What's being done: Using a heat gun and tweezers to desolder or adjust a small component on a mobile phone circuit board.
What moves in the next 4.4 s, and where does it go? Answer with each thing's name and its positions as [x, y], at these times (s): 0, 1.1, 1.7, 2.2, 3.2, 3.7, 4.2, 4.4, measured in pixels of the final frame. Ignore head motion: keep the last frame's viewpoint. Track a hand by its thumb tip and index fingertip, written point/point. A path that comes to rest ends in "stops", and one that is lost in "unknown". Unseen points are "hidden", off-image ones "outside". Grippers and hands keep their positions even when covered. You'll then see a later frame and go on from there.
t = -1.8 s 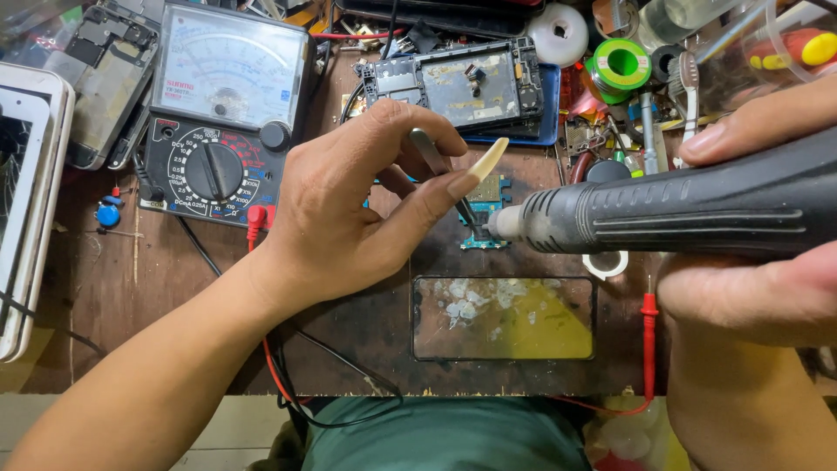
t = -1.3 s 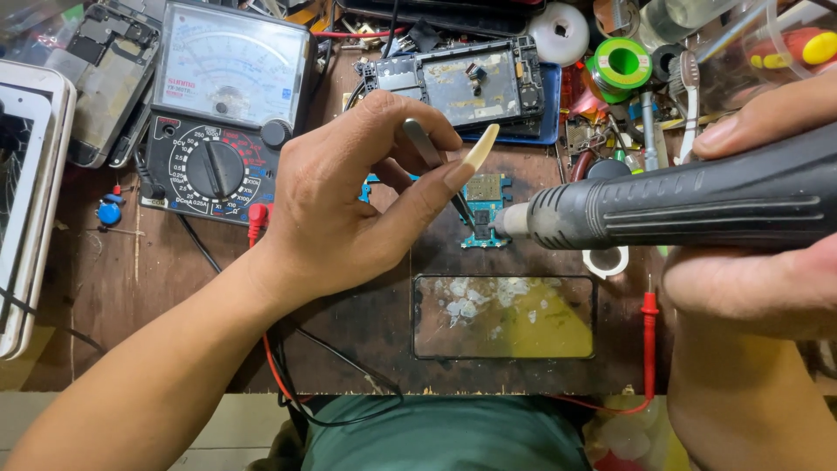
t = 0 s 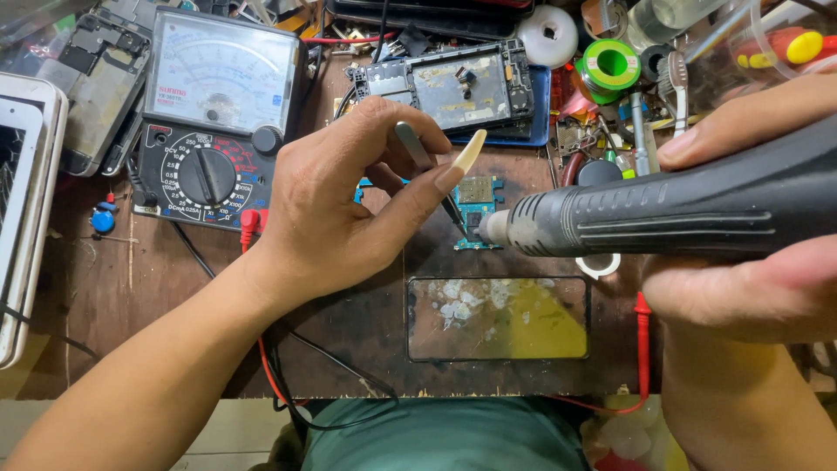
black hot air gun: [674, 211] [669, 215] [722, 206] [768, 199] [710, 204] [681, 212] [702, 206] [695, 209]
metal tweezers: [434, 178] [432, 179] [432, 180] [423, 168] [404, 156] stops
left hand: [454, 168]/[441, 152] [454, 168]/[438, 152] [451, 169]/[438, 154] [440, 155]/[423, 143] [419, 131]/[399, 127] [423, 136]/[408, 131] stops
right hand: outside/[703, 174] outside/[695, 185] outside/[783, 156] outside/[834, 220] outside/[748, 172] outside/[722, 182] outside/[715, 169] [822, 209]/[740, 171]

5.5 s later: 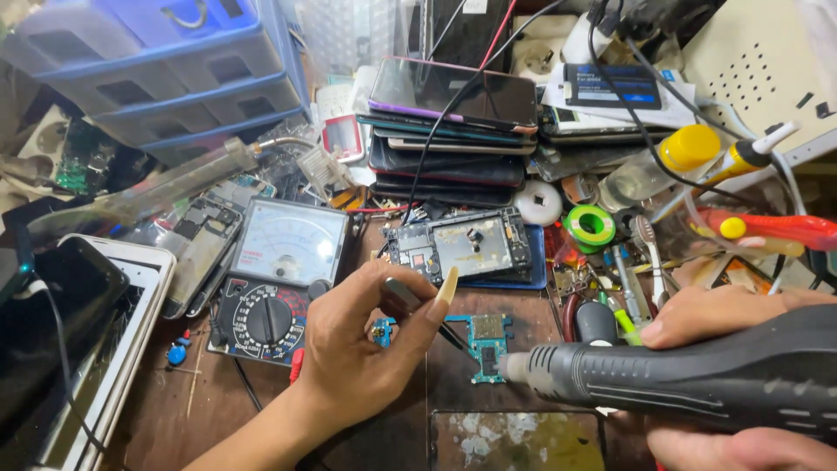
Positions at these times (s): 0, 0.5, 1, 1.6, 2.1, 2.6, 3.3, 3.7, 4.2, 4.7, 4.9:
black hot air gun: [687, 379] [698, 382] [712, 368] [697, 371] [712, 372] [694, 373] [696, 352] [694, 353] [711, 364] [726, 372] [727, 369]
left hand: [438, 301]/[428, 299] [454, 321]/[440, 319] [450, 317]/[437, 315] [444, 311]/[432, 312] [435, 302]/[424, 302] [433, 305]/[423, 302] [439, 295]/[430, 292] [447, 298]/[437, 298] [448, 302]/[435, 296] [442, 306]/[427, 298] [446, 310]/[431, 302]
right hand: [721, 377]/[671, 328] [706, 337]/[685, 336] [676, 385]/[607, 326] [786, 375]/[672, 315] [806, 432]/[656, 352] [800, 440]/[661, 340] [805, 396]/[679, 356] [798, 397]/[665, 341] [807, 441]/[659, 344] [826, 401]/[727, 329] [809, 422]/[828, 312]

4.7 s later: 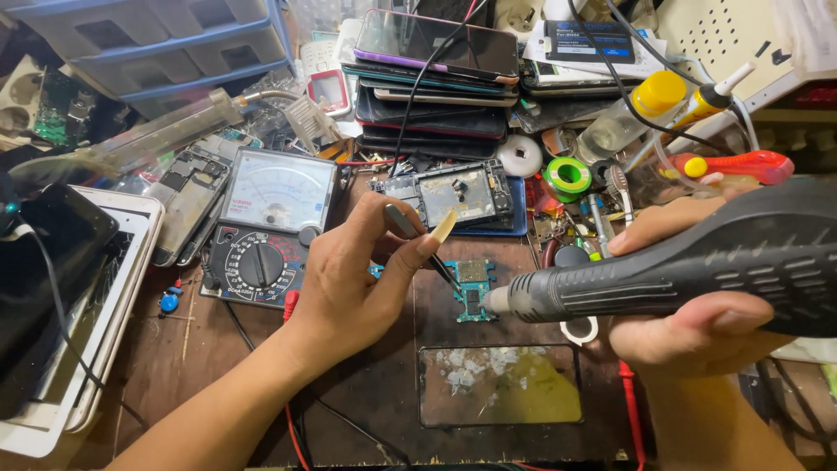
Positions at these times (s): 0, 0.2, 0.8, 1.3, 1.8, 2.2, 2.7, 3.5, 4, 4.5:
black hot air gun: [683, 275] [682, 267] [673, 261] [673, 264] [672, 261] [671, 263] [671, 264] [670, 268] stops
metal tweezers: [425, 249] [426, 249] [434, 256] [439, 263] stops
left hand: [428, 241]/[413, 234] [432, 244]/[417, 237] [439, 247]/[422, 240] [445, 253]/[427, 248] [446, 253]/[428, 247] [445, 252]/[430, 247] [447, 253]/[431, 246] [448, 259]/[433, 253] stops
right hand: [762, 281]/[686, 242] [746, 294]/[769, 211] [744, 274]/[798, 205] [742, 282]/[752, 219] [740, 268]/[743, 200] [729, 272]/[715, 215] [733, 257]/[695, 204] [741, 260]/[677, 223] [735, 289]/[701, 240] [740, 284]/[700, 237]

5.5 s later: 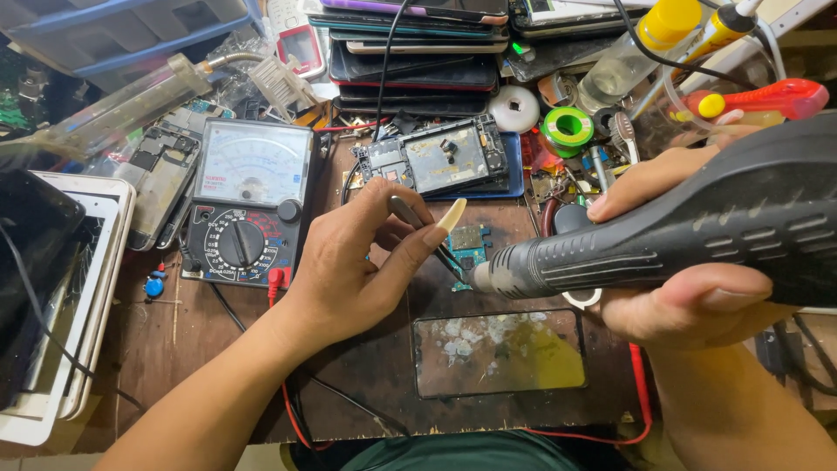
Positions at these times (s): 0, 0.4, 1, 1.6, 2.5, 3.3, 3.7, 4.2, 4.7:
black hot air gun: [672, 239] [676, 231] [677, 220] [667, 236] [673, 222] [671, 231] [672, 224] [666, 238] [673, 225]
right hand: [752, 233]/[684, 199] [755, 249]/[730, 185] [750, 235]/[746, 196] [750, 242]/[731, 186] [737, 261]/[733, 196] [745, 247]/[700, 208] [736, 258]/[723, 220] [692, 241]/[751, 287] [733, 244]/[741, 199]

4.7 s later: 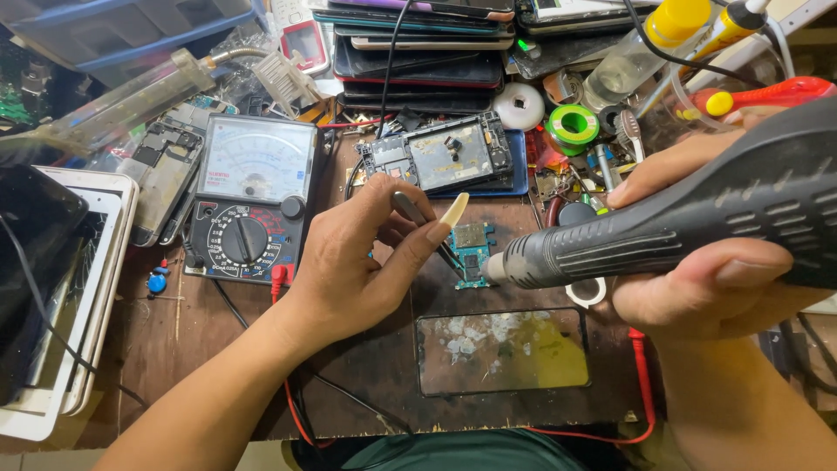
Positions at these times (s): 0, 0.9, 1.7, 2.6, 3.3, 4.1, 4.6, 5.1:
right hand: [745, 243]/[752, 198] [688, 255]/[736, 293] [704, 261]/[796, 271] [748, 215]/[818, 166] [694, 252]/[724, 303] [702, 275]/[759, 276] [742, 253]/[758, 212] [754, 246]/[716, 232]

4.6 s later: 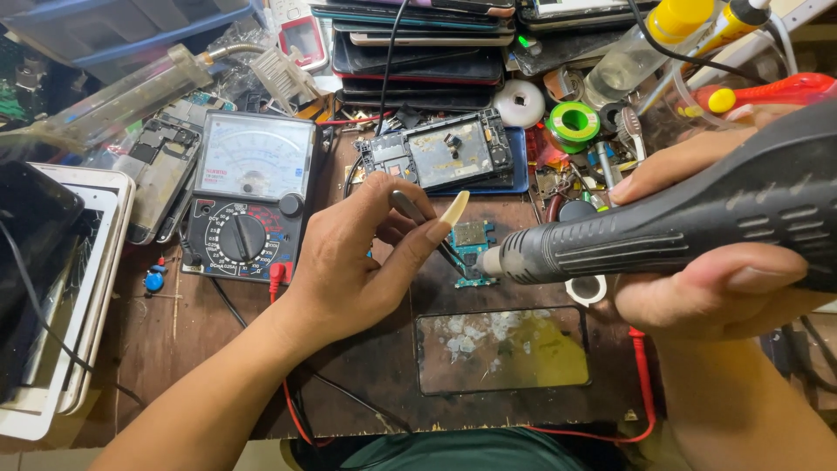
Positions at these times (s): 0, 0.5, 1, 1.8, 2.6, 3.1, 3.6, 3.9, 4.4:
metal tweezers: [428, 233] [430, 234] [431, 236] [429, 229] [416, 203] [415, 207] [418, 206] [430, 223] [421, 208]
left hand: [440, 227]/[421, 219] [440, 227]/[425, 219] [442, 228]/[422, 220] [442, 223]/[418, 223] [426, 193]/[404, 194] [422, 189]/[396, 167] [423, 192]/[400, 169] [438, 215]/[418, 178] [429, 194]/[404, 163]
right hand: [745, 249]/[760, 207] [758, 241]/[719, 227] [753, 221]/[741, 192] [753, 265]/[717, 253] [762, 248]/[743, 203] [772, 241]/[756, 190] [772, 241]/[746, 186] [717, 251]/[796, 274] [781, 264]/[744, 210]

